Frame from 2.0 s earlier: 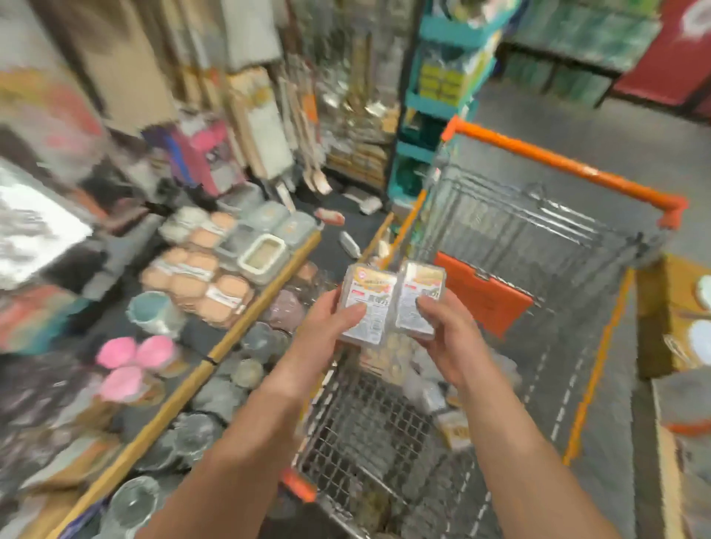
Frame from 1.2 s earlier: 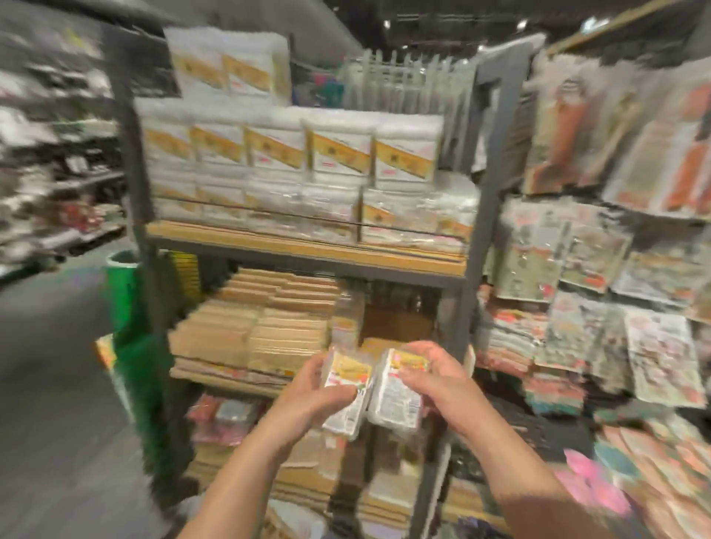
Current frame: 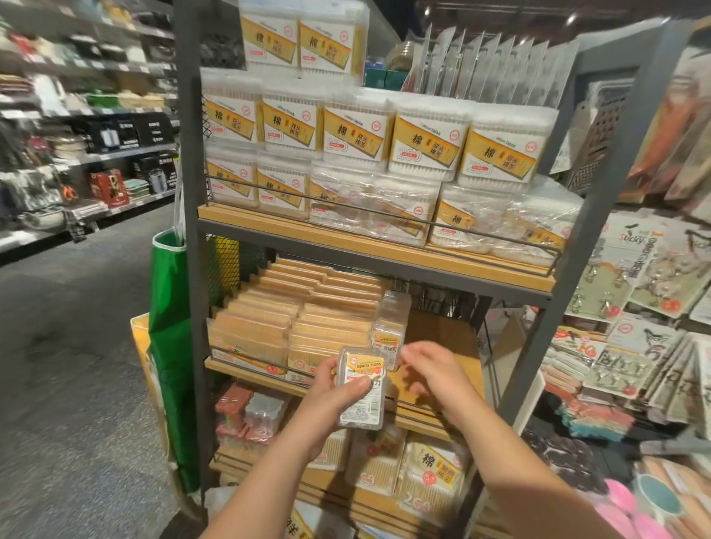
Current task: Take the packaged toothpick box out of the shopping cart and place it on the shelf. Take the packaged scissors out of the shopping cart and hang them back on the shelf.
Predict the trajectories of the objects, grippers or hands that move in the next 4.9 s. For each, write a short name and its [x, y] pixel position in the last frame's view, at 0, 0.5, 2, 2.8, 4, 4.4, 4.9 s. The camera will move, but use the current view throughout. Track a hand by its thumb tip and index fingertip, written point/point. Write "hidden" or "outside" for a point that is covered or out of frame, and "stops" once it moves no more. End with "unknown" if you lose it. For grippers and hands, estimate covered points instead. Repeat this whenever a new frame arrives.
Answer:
clear toothpick box with yellow label: [362, 388] [408, 369] [390, 354] [390, 354] [390, 354] hidden hidden
clear toothpick box with yellow label: hidden [369, 378] [358, 390] [390, 379] [399, 384] hidden hidden
left hand: [382, 377]/[355, 356] [371, 366]/[361, 354] [359, 384]/[353, 367] [362, 359]/[356, 345] [607, 490]/[590, 475] outside outside
right hand: [398, 351]/[395, 355] [410, 374]/[410, 365] [408, 362]/[417, 350] [393, 381]/[396, 371] [633, 525]/[633, 509] unknown

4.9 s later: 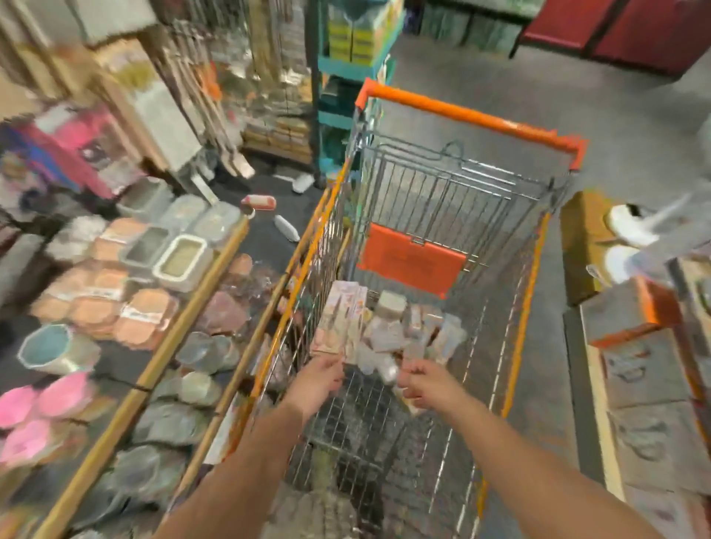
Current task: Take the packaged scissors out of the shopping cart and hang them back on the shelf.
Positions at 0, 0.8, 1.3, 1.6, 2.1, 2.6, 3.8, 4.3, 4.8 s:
packaged beige-handled scissors: [339, 319] [334, 318] [345, 364] [329, 393] [326, 407] [327, 405] [335, 455] [340, 450] [339, 456]
packaged beige-handled scissors: hidden hidden [333, 308] [333, 308] [331, 312] [342, 358] [324, 388] [325, 386] [334, 428]
packaged beige-handled scissors: hidden hidden hidden hidden hidden [335, 310] [330, 314] [349, 365] [329, 396]
left hand: [341, 366]/[343, 364] [328, 369]/[332, 370] [337, 359]/[334, 361] [332, 384]/[328, 386] [327, 398]/[324, 395] [323, 380]/[333, 397] [334, 404]/[329, 404] [325, 391]/[330, 394] [335, 403]/[331, 404]
right hand: [396, 380]/[399, 379] [341, 330]/[348, 335] [362, 380]/[362, 379] [359, 348]/[359, 353] [342, 332]/[348, 334] [365, 385]/[370, 383] [337, 328]/[344, 332] [366, 378]/[371, 374] [360, 363]/[360, 371]

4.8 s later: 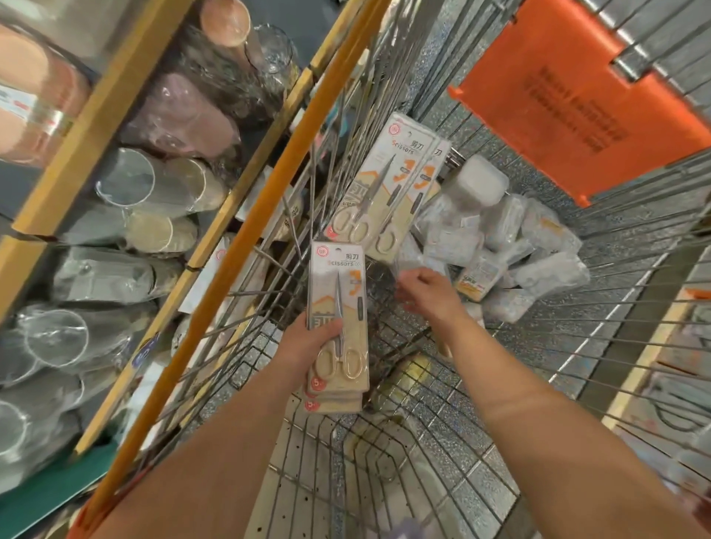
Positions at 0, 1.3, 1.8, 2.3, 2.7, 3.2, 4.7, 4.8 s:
packaged beige-handled scissors: [339, 317] [416, 387] hidden hidden hidden hidden hidden hidden
packaged beige-handled scissors: [378, 183] [641, 336] hidden hidden hidden hidden hidden hidden
left hand: [346, 324]/[339, 319] [429, 382]/[411, 374] unknown
right hand: [399, 274]/[396, 284] [578, 322]/[616, 356] unknown

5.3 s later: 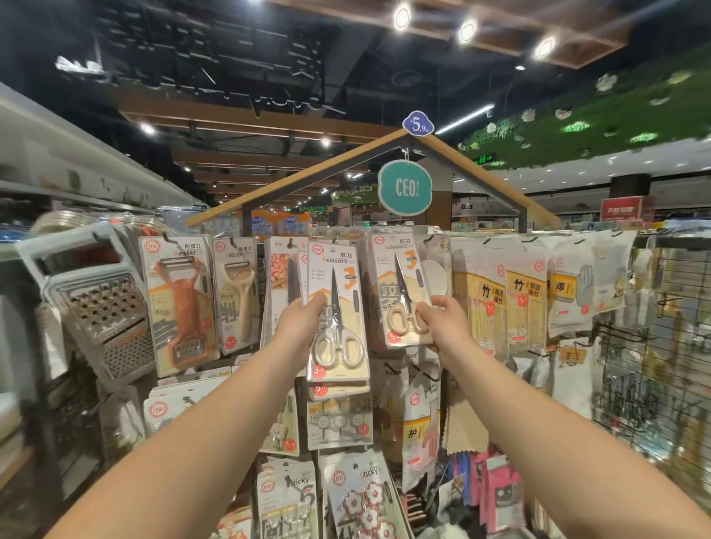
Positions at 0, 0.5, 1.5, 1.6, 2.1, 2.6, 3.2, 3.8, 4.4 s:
packaged beige-handled scissors: [339, 390] [341, 389] [355, 385] [360, 385] [344, 323] [320, 320] [316, 329] [350, 321] [398, 290]
packaged beige-handled scissors: [337, 311] [338, 310] [352, 307] [357, 308] [387, 307] [395, 290] [385, 295] [392, 286] hidden
left hand: [322, 288]/[314, 295] [324, 291]/[326, 296] [336, 286]/[331, 292] [346, 286]/[345, 294] [341, 288]/[343, 295] [304, 282]/[294, 293] [299, 295]/[298, 299] [334, 291]/[344, 300] [361, 304]/[364, 312]
right hand: [418, 303]/[425, 298] [413, 295]/[418, 292] [410, 300]/[406, 307] [392, 310]/[390, 316] [395, 307]/[390, 313] [407, 283]/[401, 286] [397, 295]/[400, 297] [347, 339]/[350, 327] [398, 297]/[412, 258]

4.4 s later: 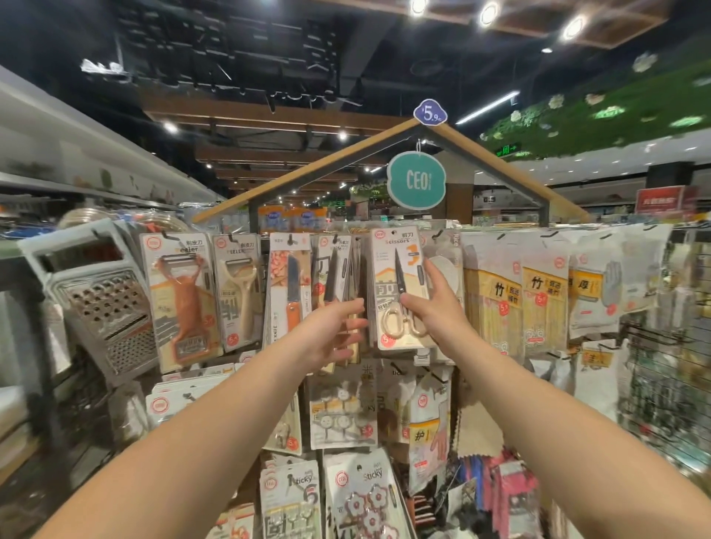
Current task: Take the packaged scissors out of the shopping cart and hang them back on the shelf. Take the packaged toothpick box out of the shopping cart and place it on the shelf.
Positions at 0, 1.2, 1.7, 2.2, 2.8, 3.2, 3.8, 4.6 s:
packaged beige-handled scissors: [400, 289] [380, 295] hidden hidden hidden hidden hidden hidden
left hand: [361, 303]/[365, 312] [427, 370]/[428, 381] outside outside outside outside outside outside
right hand: [401, 296]/[417, 255] [475, 380]/[487, 362] outside unknown

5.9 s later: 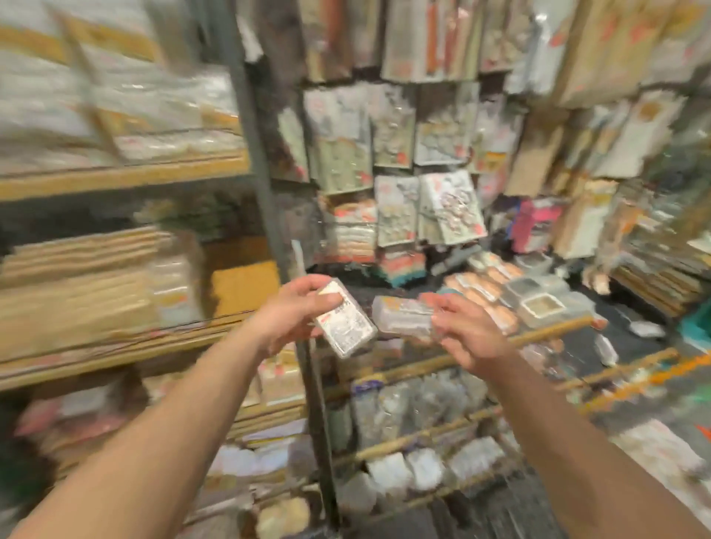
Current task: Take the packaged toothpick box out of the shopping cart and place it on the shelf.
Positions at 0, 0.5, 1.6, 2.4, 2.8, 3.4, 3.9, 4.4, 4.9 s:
clear toothpick box with yellow label: [343, 319] [200, 346] [225, 287] [211, 261] [204, 250] hidden hidden hidden hidden
clear toothpick box with yellow label: [402, 317] [244, 313] [239, 319] [190, 255] [197, 259] [188, 248] [184, 247] [168, 257] hidden
left hand: [349, 313]/[341, 292] [198, 324]/[200, 313] [228, 275]/[230, 264] unknown
right hand: [422, 319]/[420, 304] [276, 325]/[262, 283] [264, 343]/[267, 332] [219, 281]/[222, 263] [220, 276]/[221, 264] [212, 264]/[223, 273] [205, 257]/[219, 262] [333, 327]/[332, 328] outside

